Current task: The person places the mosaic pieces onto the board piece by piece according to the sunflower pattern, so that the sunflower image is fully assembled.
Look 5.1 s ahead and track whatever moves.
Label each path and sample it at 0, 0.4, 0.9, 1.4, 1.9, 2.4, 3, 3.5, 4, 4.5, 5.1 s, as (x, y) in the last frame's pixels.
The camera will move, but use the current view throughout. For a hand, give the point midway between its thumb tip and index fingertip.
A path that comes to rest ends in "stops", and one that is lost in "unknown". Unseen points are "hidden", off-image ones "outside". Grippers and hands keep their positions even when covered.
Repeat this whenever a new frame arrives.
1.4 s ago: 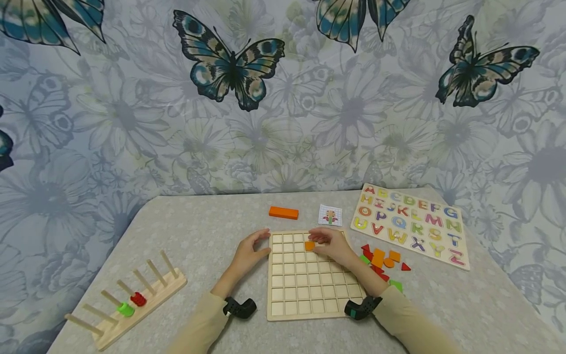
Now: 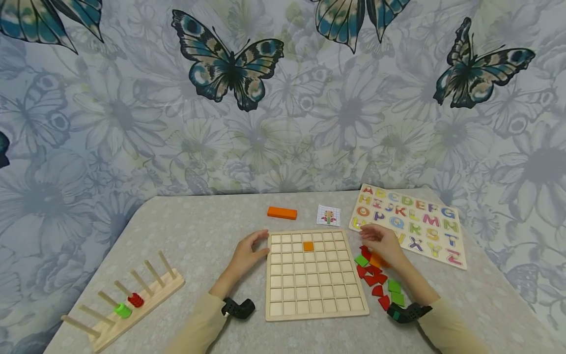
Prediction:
red triangle tile: (363, 249) (363, 249) (363, 246) (364, 245) (362, 244) (335, 240) (318, 246) stops
right hand: (352, 233) (357, 239) (356, 240) (357, 240) (353, 238) (326, 234) (309, 241) (310, 241) (311, 241) (312, 238) (354, 236)

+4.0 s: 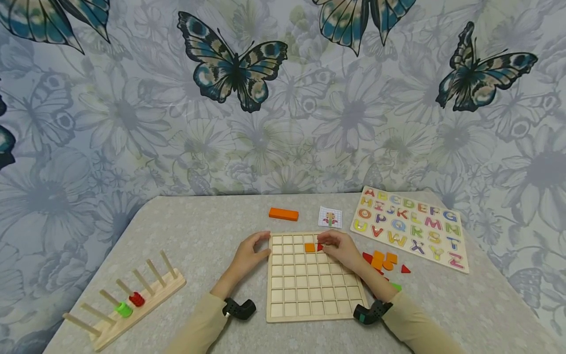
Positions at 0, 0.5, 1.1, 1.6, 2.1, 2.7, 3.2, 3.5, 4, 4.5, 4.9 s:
orange square tile: (391, 258) (391, 258) (391, 258) (391, 258) (391, 257) (390, 256) (354, 250) (331, 254) (322, 257) stops
right hand: (313, 242) (314, 239) (356, 238) (384, 252) (384, 254) (383, 251) (346, 247) (324, 251) (315, 254) (315, 253) (324, 250)

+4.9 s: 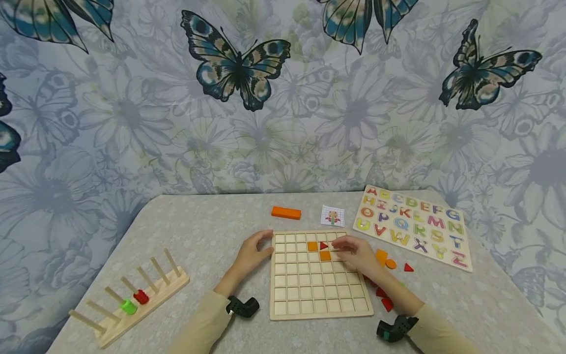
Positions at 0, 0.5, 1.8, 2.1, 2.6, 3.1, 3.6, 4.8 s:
red triangle tile: (409, 268) hidden (408, 268) (406, 267) (394, 260) (341, 244) (306, 243) (303, 247)
right hand: (327, 248) (361, 253) (394, 264) (393, 263) (380, 256) (330, 243) (296, 240) (300, 235)

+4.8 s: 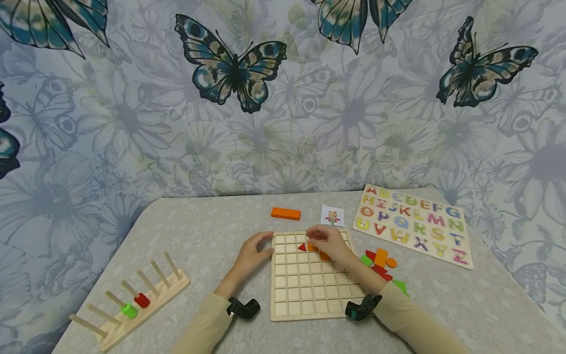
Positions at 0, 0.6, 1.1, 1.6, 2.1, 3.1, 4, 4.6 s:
orange round tile: (392, 263) (392, 263) hidden hidden hidden (393, 271) (392, 270) (365, 257)
right hand: (300, 237) (335, 239) (363, 244) (372, 253) (369, 264) (381, 257) (381, 265) (354, 255)

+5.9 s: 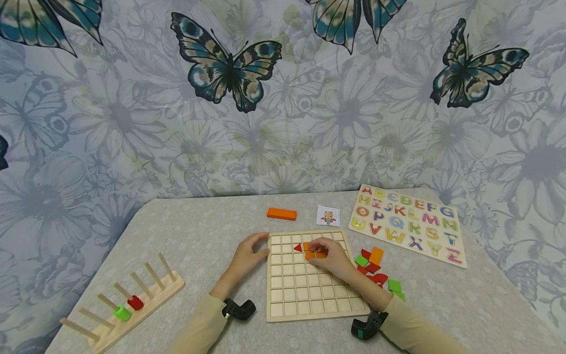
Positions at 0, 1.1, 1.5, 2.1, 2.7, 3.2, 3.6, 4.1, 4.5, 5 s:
orange square tile: (378, 252) (378, 252) (378, 252) (378, 253) (376, 250) (351, 246) (312, 254) (300, 256) stops
right hand: (300, 253) (332, 240) (365, 247) (369, 251) (367, 249) (341, 245) (305, 251) (289, 255) stops

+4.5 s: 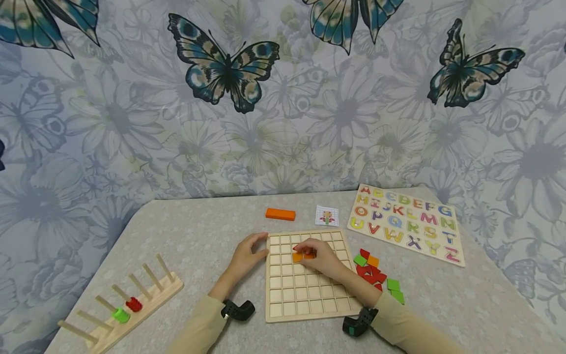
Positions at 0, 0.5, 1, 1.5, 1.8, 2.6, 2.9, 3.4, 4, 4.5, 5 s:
orange square tile: (373, 262) (373, 262) (373, 262) (373, 262) (373, 262) (376, 258) (374, 254) (335, 255) (312, 263) stops
right hand: (288, 255) (291, 252) (311, 249) (351, 251) (361, 254) (365, 254) (361, 249) (324, 251) (300, 262) stops

